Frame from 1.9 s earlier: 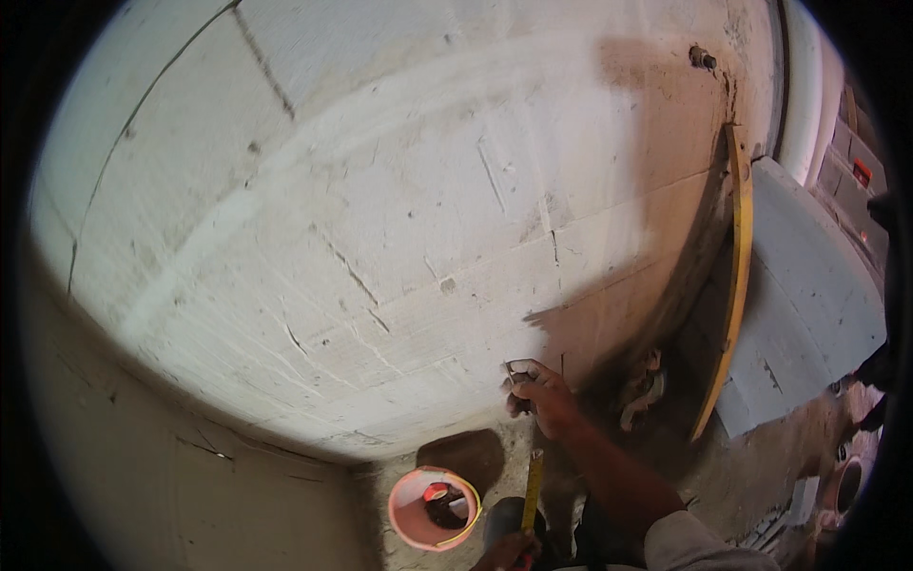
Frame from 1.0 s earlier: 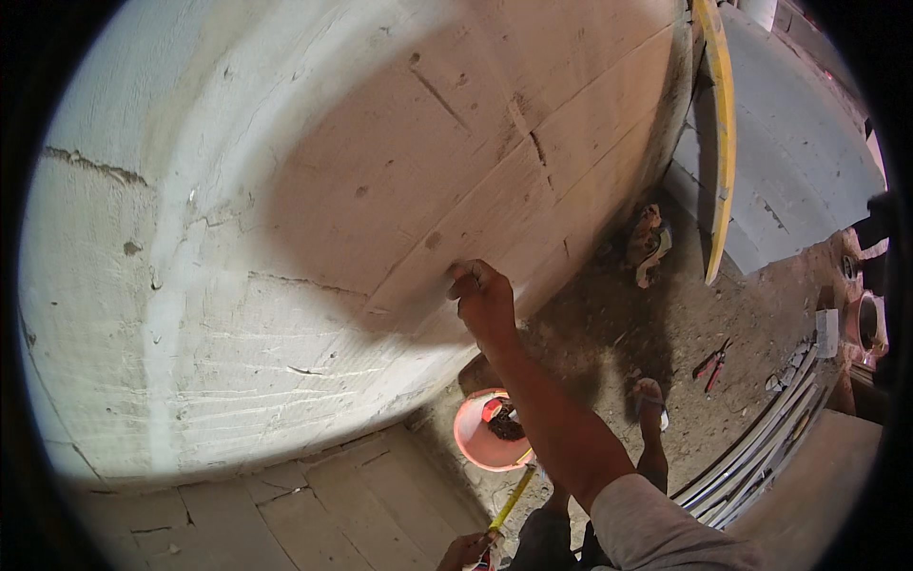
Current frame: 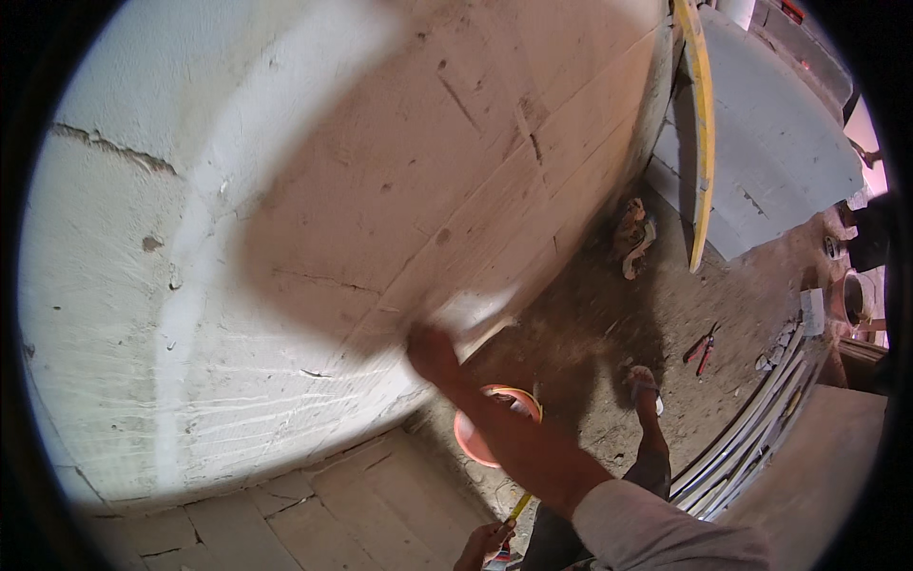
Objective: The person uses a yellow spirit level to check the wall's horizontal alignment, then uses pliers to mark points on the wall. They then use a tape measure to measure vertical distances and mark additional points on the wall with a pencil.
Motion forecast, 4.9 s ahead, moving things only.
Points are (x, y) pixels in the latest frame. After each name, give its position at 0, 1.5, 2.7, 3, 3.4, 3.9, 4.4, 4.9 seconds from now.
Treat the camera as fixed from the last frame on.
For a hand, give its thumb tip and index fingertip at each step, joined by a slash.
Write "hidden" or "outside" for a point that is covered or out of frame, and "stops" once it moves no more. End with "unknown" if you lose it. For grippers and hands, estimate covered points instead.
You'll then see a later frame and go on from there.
red and grey tape measure with yellow blade: (501, 550) (499, 547) (676, 422) (655, 431) (560, 367) (509, 287) (506, 282) (501, 266)
thin grey pencil-like marking tool: hidden hidden hidden (648, 273) (490, 244) (425, 160) (413, 189) (379, 171)
left hand: (513, 520)/(513, 534) (504, 515)/(509, 529) (659, 379)/(680, 383) (642, 387)/(660, 398) (538, 330)/(563, 338) (483, 260)/(497, 260) (475, 257)/(491, 257) (460, 240)/(480, 243)
right hand: (404, 334)/(402, 329) (472, 436)/(473, 428) (687, 325)/(679, 300) (625, 306)/(614, 268) (476, 270)/(471, 255) (402, 182)/(406, 170) (400, 192)/(393, 183) (380, 178)/(369, 172)

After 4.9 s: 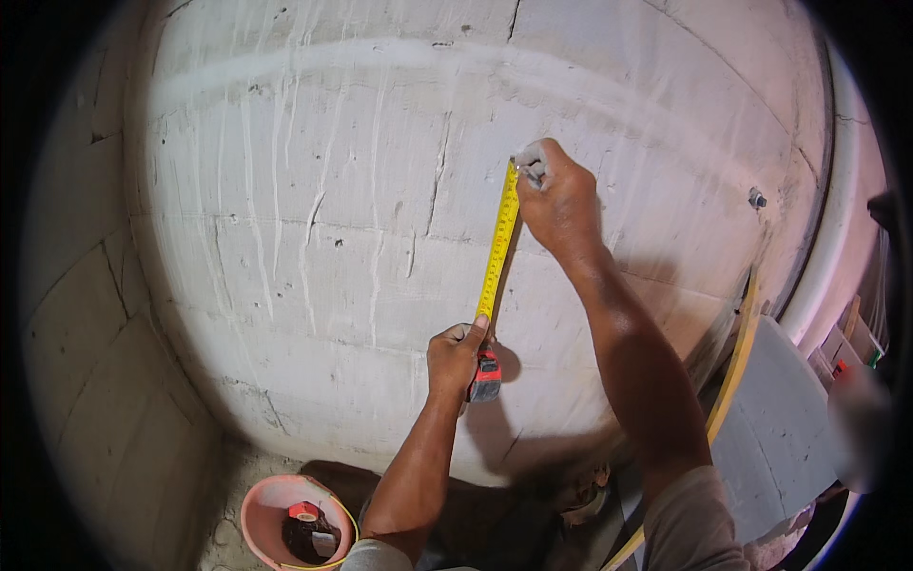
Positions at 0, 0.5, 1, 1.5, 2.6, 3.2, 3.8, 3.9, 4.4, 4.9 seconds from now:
red and grey tape measure with yellow blade: (485, 374) (478, 375) (474, 374) (458, 373) (469, 374) stops
thin grey pencil-like marking tool: (531, 173) (526, 179) (524, 183) (521, 340) (534, 407) (527, 416) (568, 268) (563, 241) (523, 161) (558, 173)
left hand: (484, 318)/(490, 341) (476, 314)/(482, 341) (472, 311)/(478, 340) (459, 308)/(465, 337) (466, 309)/(471, 337) stops
right hand: (525, 178)/(528, 166) (520, 181)/(526, 169) (517, 188)/(523, 174) (509, 335)/(518, 317) (529, 409)/(529, 407) (525, 419)/(521, 409) (567, 275)/(570, 266) (566, 246)/(571, 242) (535, 177)/(545, 179) (535, 188)/(542, 178)

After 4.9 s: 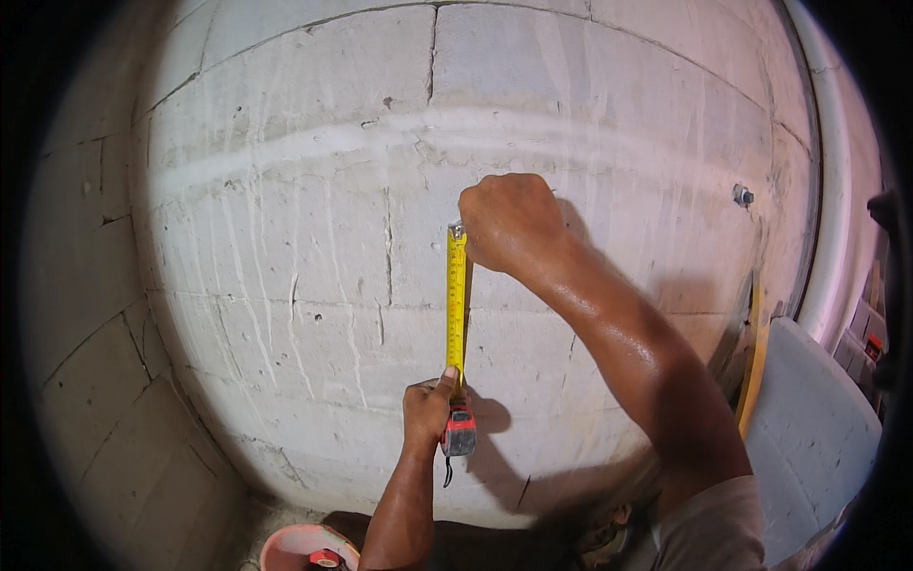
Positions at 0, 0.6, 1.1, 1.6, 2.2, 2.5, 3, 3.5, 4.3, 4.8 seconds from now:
red and grey tape measure with yellow blade: (459, 430) (461, 430) (459, 430) (452, 431) (441, 428) (433, 425) (428, 421) (391, 269) (424, 426) (419, 424)
thin grey pencil-like marking tool: (510, 224) (555, 231) (565, 320) (557, 329) (547, 330) (540, 324) (494, 290) (514, 307) (541, 330) (530, 338)
left hand: (452, 369)/(462, 394) (455, 368)/(464, 395) (452, 368)/(463, 395) (447, 367)/(454, 394) (439, 364)/(446, 393) (430, 362)/(438, 391) (426, 357)/(434, 387) (407, 368)/(409, 382) (424, 359)/(430, 387) (421, 361)/(428, 388)
right hand: (486, 244)/(493, 232) (555, 240)/(565, 240) (561, 321)/(566, 318) (555, 333)/(560, 326) (546, 336)/(553, 312) (541, 335)/(552, 328) (500, 305)/(510, 300) (386, 214)/(387, 195) (542, 331)/(557, 327) (546, 336)/(552, 325)

